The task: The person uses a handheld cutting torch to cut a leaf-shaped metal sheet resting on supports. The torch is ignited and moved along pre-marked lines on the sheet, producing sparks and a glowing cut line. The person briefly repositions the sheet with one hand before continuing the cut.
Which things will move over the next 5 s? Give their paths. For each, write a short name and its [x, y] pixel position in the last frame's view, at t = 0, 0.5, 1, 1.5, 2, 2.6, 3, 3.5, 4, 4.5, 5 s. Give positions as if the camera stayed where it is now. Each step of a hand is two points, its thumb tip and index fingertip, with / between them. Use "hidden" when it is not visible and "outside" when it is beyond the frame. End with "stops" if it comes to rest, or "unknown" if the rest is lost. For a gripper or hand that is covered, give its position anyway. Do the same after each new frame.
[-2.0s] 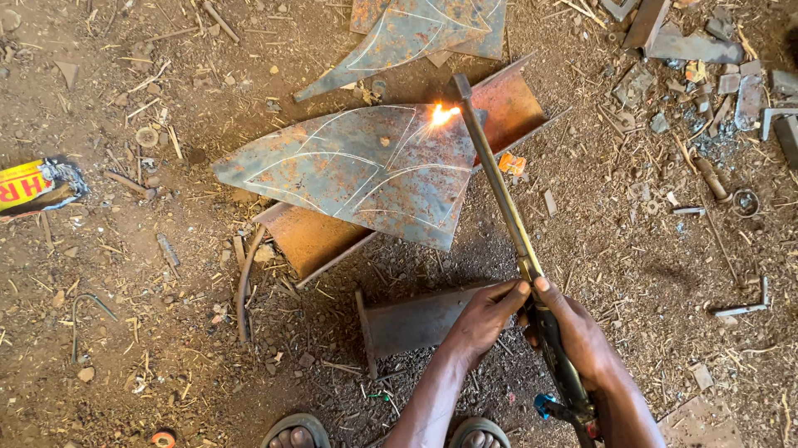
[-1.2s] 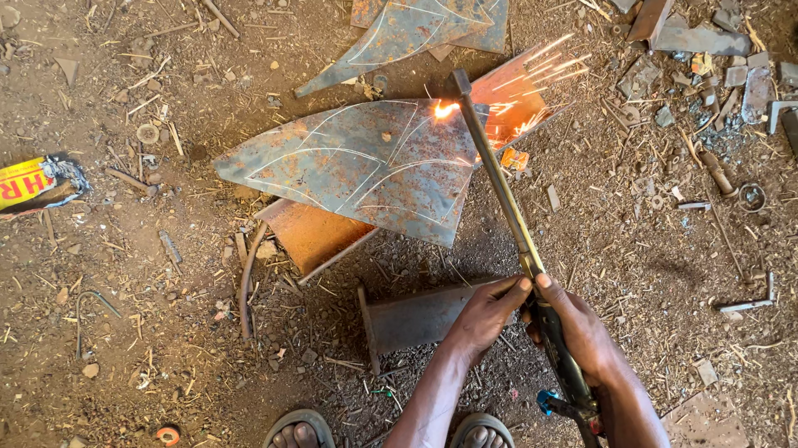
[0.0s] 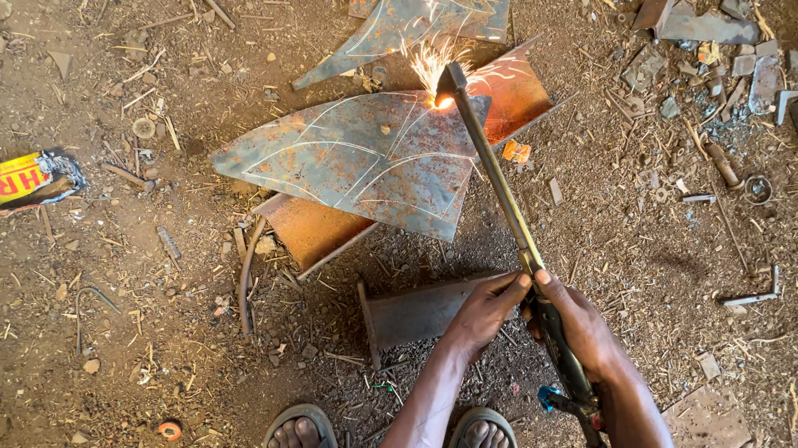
left hand: [524, 282]/[539, 292] [524, 284]/[539, 293] [522, 285]/[538, 291] [522, 283]/[538, 294] [521, 284]/[537, 298] [521, 284]/[538, 290] [520, 283]/[539, 290] [538, 284]/[554, 296] [540, 284]/[557, 294] stops
right hand: [551, 280]/[528, 306] [550, 280]/[529, 310] [549, 279]/[530, 312] [549, 281]/[531, 313] [549, 281]/[531, 317] [548, 280]/[528, 311] [548, 279]/[532, 318] [559, 272]/[540, 302] [565, 274]/[549, 301] [559, 276]/[543, 305] [560, 275]/[546, 308]

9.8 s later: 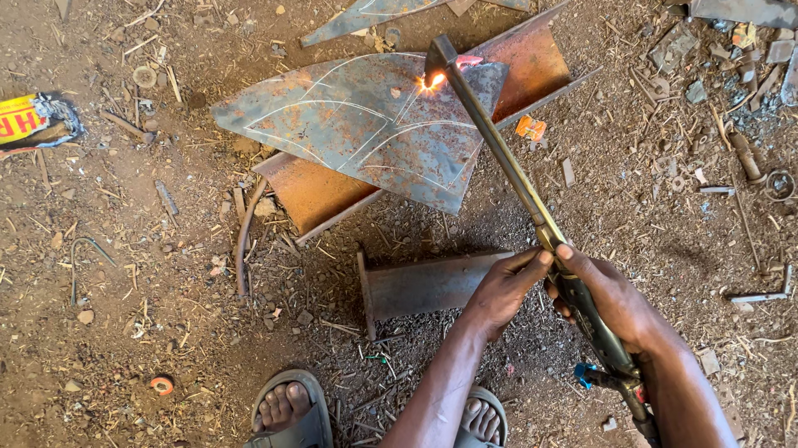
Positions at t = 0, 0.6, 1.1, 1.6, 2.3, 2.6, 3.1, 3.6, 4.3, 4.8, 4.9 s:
brass cutting torch with black handle: [546, 228] [546, 229] [546, 233] [543, 233] [541, 235] [541, 237] [540, 237] [540, 238] [540, 242] stops
right hand: [568, 251]/[553, 288] [568, 252]/[552, 289] [568, 255]/[552, 291] [566, 255]/[551, 295] [565, 257]/[550, 295] [564, 258]/[548, 292] [563, 259]/[549, 293] [562, 261]/[550, 298] [564, 265]/[550, 303] stops

